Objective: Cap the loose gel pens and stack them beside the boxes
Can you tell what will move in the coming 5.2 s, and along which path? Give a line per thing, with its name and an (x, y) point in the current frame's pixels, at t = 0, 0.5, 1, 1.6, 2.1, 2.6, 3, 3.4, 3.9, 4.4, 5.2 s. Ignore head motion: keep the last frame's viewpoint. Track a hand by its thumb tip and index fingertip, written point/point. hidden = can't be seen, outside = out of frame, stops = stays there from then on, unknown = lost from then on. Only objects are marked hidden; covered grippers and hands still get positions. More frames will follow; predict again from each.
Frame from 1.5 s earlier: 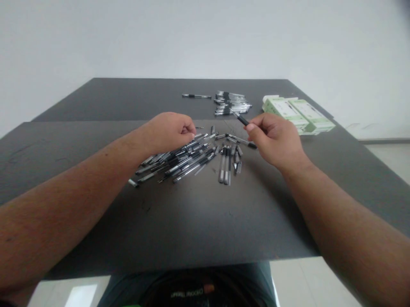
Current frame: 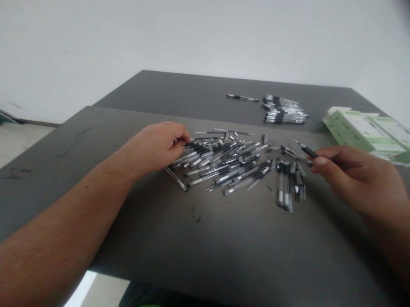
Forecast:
clear gel pen with black grip: (311, 153) (311, 154) (310, 154) (309, 155) (309, 156) (309, 157) (307, 157) (308, 158) (306, 159) stops
capped clear gel pen: (176, 178) (176, 178) (176, 178) (176, 178) (176, 178) (176, 178) (176, 178) (176, 178) (175, 189) (162, 197) (156, 201)
left hand: (179, 144)/(187, 143) (187, 148)/(199, 146) (192, 151)/(203, 146) (192, 152)/(203, 146) (193, 151)/(204, 141) (192, 151)/(205, 139) (192, 155)/(207, 141) (193, 158)/(209, 150) (189, 154)/(203, 144) stops
right hand: (312, 164)/(311, 162) (312, 165)/(313, 163) (311, 164)/(311, 164) (311, 162)/(310, 162) (310, 162)/(308, 163) (311, 164)/(308, 163) (309, 165)/(308, 164) (308, 166)/(308, 163) (307, 167)/(307, 165) (307, 167)/(305, 164) (304, 168)/(303, 166)

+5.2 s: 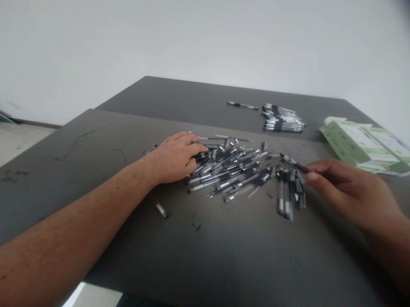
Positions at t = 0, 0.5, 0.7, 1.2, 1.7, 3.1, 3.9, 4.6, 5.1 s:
clear gel pen with black grip: (304, 169) (304, 169) (304, 169) (301, 167) (300, 164) (294, 172) (288, 176) (284, 180) (291, 182)
small silver pen tip cone: hidden hidden hidden hidden hidden (270, 154) (267, 168) (271, 176) (275, 177)
left hand: (193, 159)/(205, 150) (190, 155)/(202, 142) (190, 156)/(202, 143) (196, 143)/(197, 143) (198, 146)/(202, 148) (271, 154)/(265, 152) (271, 171)/(263, 166) (268, 178)/(264, 175) (275, 181)/(266, 180)
right hand: (304, 176)/(302, 174) (305, 177)/(303, 174) (306, 177)/(303, 174) (306, 174)/(300, 174) (306, 172)/(299, 172) (301, 180)/(298, 182) (297, 184)/(293, 186) (292, 186)/(286, 187) (299, 189)/(295, 188)

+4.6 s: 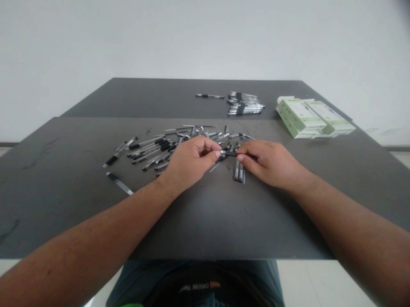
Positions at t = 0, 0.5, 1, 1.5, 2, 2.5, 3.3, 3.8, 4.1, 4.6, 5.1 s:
clear gel pen with black grip: (234, 154) (236, 154) (235, 156) (235, 157) (235, 157) (238, 153) (248, 137) (245, 140) (243, 151) (245, 152) (272, 130)
small silver pen tip cone: (222, 153) (224, 153) (223, 155) (224, 155) (224, 155) (218, 149) (222, 171) hidden hidden hidden hidden
left hand: (218, 154)/(218, 152) (222, 155)/(219, 157) (222, 155)/(220, 159) (220, 157)/(222, 159) (220, 158)/(222, 159) (216, 152)/(215, 154) (219, 171)/(219, 174) (218, 178)/(215, 182) (215, 163)/(221, 156) (211, 154)/(214, 158) (196, 141)/(199, 142)
right hand: (238, 157)/(237, 160) (241, 158)/(239, 158) (241, 160)/(241, 161) (239, 160)/(239, 164) (239, 159)/(241, 164) (242, 155)/(244, 161) (251, 141)/(252, 146) (250, 145)/(250, 147) (248, 150)/(248, 153) (249, 154)/(249, 157) (278, 133)/(274, 135)

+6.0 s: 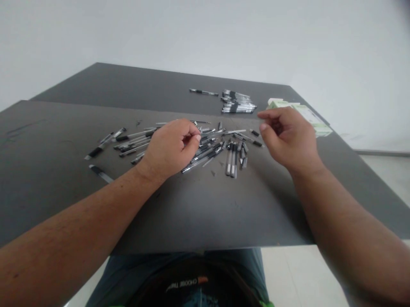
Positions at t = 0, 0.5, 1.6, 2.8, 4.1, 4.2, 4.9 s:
clear pen barrel with black grip: (250, 140) (250, 140) (240, 127) hidden hidden hidden (243, 139)
thin black ink refill: hidden hidden hidden (237, 132) (243, 124) (240, 124) (285, 116)
left hand: (194, 138)/(197, 140) (194, 137)/(195, 139) (194, 135)/(196, 136) (198, 162)/(201, 162) (193, 155)/(198, 149) (194, 156)/(199, 151) (199, 158)/(205, 157)
right hand: (262, 127)/(255, 117) (257, 138)/(252, 134) (240, 144)/(234, 143) (246, 138)/(242, 139) (243, 136)/(245, 139) (242, 135)/(245, 139) (261, 119)/(260, 125)

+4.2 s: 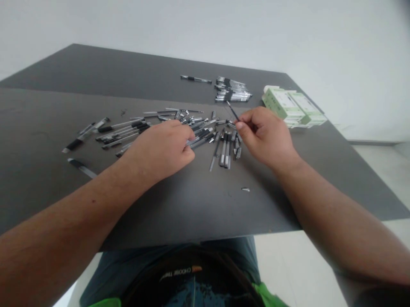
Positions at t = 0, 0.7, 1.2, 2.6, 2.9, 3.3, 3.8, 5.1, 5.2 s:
small silver pen tip cone: (245, 189) (245, 189) (245, 189) (245, 189) (245, 189) (245, 189) (240, 195) (204, 134) (206, 136)
clear pen barrel with black grip: hidden (236, 127) (230, 129) (226, 136) (222, 139) (234, 136) (267, 106) (231, 139) (230, 140)
thin black ink refill: (233, 112) (281, 100) (279, 102) (268, 111) (232, 131) (251, 114) (293, 77) hidden hidden
left hand: (185, 146)/(191, 141) (190, 149)/(197, 148) (193, 151)/(199, 151) (194, 154)/(200, 155) (198, 155)/(202, 156) (209, 151)/(211, 147) (235, 193)/(242, 193) (202, 137)/(203, 134) (202, 138)/(204, 137)
right hand: (235, 123)/(238, 128) (255, 104)/(254, 112) (252, 108)/(253, 113) (243, 118)/(240, 124) (224, 142)/(217, 130) (233, 131)/(230, 136) (278, 86)/(255, 97) (229, 143)/(216, 139) (228, 145)/(221, 143)

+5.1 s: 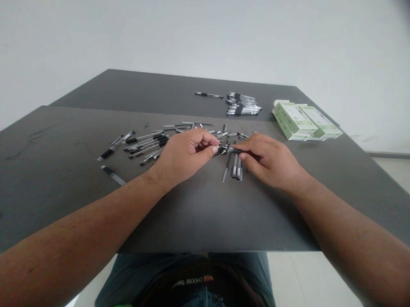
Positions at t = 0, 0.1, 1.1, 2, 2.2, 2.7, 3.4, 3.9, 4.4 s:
small silver pen tip cone: (218, 147) (220, 149) (224, 155) (225, 158) stops
clear pen barrel with black grip: (243, 151) (242, 152) (241, 158) (233, 159) (240, 160) (233, 160) (241, 161) (232, 161) (240, 161)
left hand: (215, 149)/(216, 146) (215, 150)/(217, 149) (217, 157)/(220, 156) (217, 158)/(221, 158) (217, 158)/(222, 159) (218, 159)/(222, 159) stops
right hand: (241, 155)/(229, 151) (240, 157)/(233, 155) (239, 159)/(234, 157) (236, 161)/(234, 162) (238, 163)/(236, 162) (236, 161)/(234, 162) (234, 164)/(233, 162) (235, 163)/(234, 165) (234, 164)/(231, 163)

